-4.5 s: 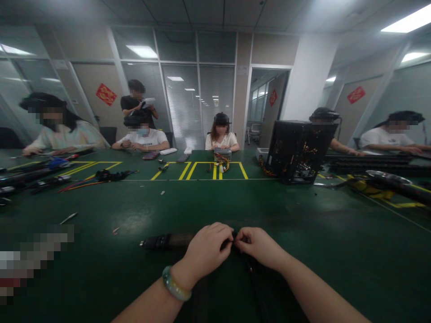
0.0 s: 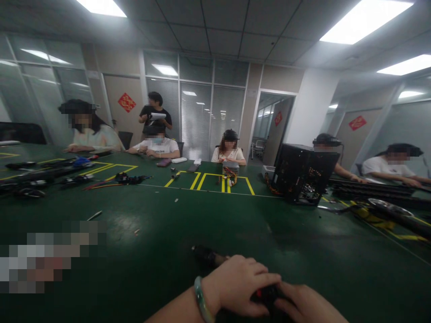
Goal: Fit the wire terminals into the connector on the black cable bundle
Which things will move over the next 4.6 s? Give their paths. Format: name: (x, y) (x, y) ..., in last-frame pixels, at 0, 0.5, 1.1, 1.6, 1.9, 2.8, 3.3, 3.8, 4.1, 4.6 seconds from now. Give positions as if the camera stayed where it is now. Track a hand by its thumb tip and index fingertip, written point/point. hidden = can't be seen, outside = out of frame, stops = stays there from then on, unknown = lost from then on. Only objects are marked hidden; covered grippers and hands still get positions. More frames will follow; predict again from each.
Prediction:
black cylindrical cable assembly: (234, 275) (216, 255) (213, 254) (212, 251) (213, 251) (211, 256) (215, 250) (213, 252) (211, 251) (209, 250)
left hand: (269, 313)/(281, 276) (249, 269)/(251, 248) (245, 264)/(246, 249) (245, 250)/(243, 239) (243, 245)/(240, 242) (241, 259)/(242, 250) (247, 261)/(244, 252) (245, 263)/(249, 258) (242, 262)/(245, 257) (245, 260)/(246, 259)
right hand: (273, 291)/(264, 289) (266, 286)/(264, 278) (248, 241)/(251, 249) (251, 256)/(253, 260) (253, 261)/(254, 264) (254, 282)/(255, 279) (257, 282)/(255, 278) (258, 266)/(257, 265) (255, 263)/(256, 261) (253, 260)/(253, 260)

